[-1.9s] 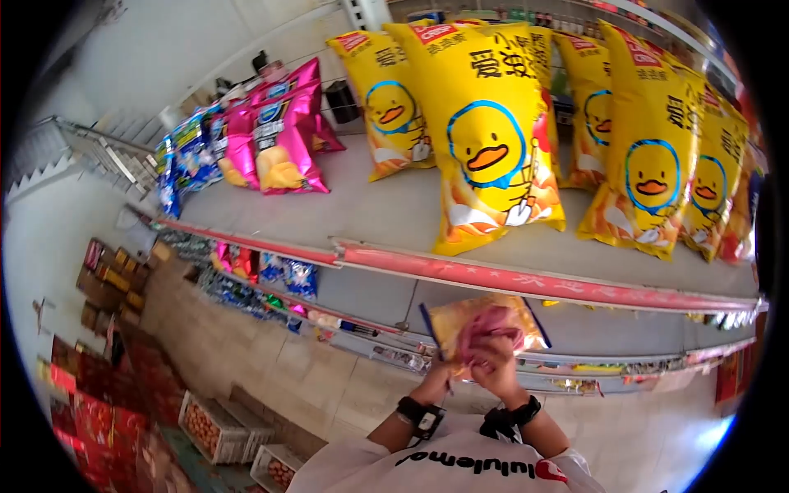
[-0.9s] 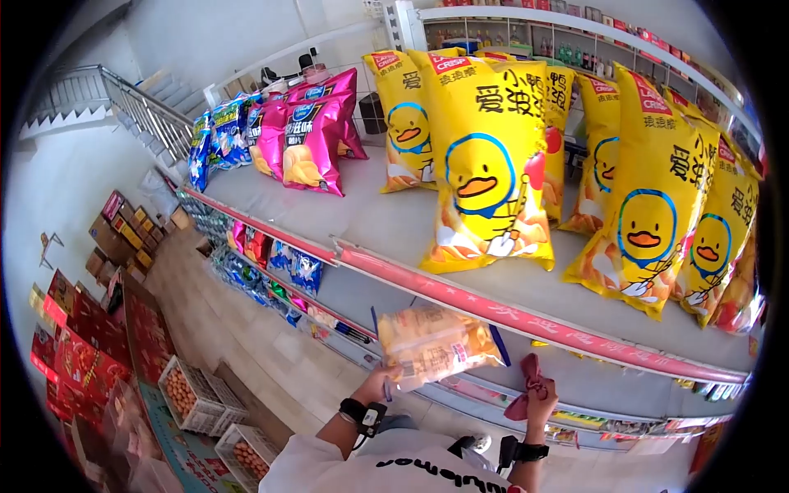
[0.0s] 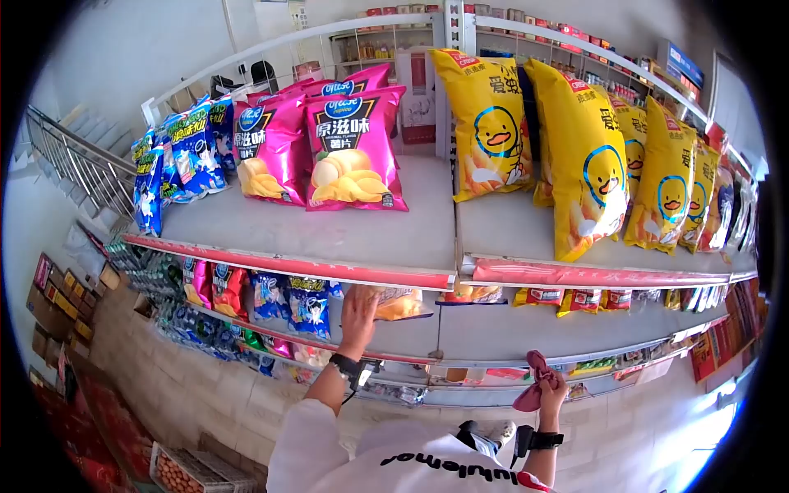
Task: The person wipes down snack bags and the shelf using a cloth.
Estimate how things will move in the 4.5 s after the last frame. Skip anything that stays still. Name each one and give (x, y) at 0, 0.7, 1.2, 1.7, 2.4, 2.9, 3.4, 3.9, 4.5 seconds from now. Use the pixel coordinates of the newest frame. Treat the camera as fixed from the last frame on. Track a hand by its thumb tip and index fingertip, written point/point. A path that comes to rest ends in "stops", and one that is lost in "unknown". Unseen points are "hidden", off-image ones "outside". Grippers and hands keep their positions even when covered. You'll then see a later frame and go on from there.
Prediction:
pink cloth: (535, 380) (553, 386) (487, 352) (398, 329) (418, 334) (431, 311) (361, 323) (404, 321) (374, 325)
left hand: (369, 311)/(378, 293) (407, 308)/(400, 288) (419, 341)/(414, 316) (392, 344)/(393, 322) (420, 353)/(426, 334) (425, 322)/(430, 317) (360, 338)/(366, 324) (394, 315)/(398, 310) (364, 333)/(366, 320)
right hand: (544, 382)/(545, 373) (561, 386)/(563, 374) (494, 359)/(490, 344) (410, 349)/(408, 321) (427, 362)/(423, 336) (414, 327)/(413, 309) (356, 346)/(357, 324) (405, 337)/(410, 314) (370, 343)/(366, 326)

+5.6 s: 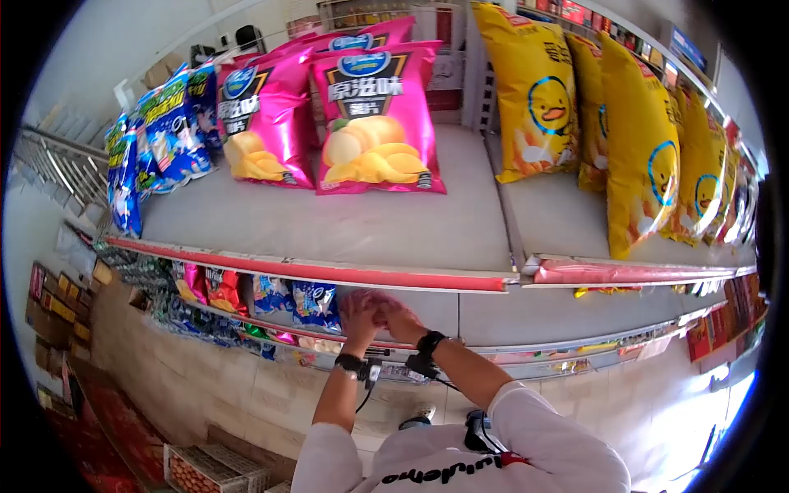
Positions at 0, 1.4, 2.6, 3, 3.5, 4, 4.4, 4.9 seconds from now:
pink cloth: (374, 307) (482, 314) hidden hidden (633, 320) (497, 314) (400, 323) (422, 325)
left hand: (380, 319)/(381, 304) (478, 313)/(484, 298) (613, 324)/(612, 322) (530, 339)/(531, 331) (633, 315)/(631, 313) (491, 313)/(491, 309) (388, 331)/(391, 325) (416, 332)/(418, 325)
right hand: (382, 320)/(378, 309) (484, 316)/(483, 303) (613, 323)/(612, 321) (556, 340)/(552, 336) (632, 324)/(630, 316) (512, 326)/(508, 318) (400, 351)/(396, 326) (425, 349)/(423, 339)

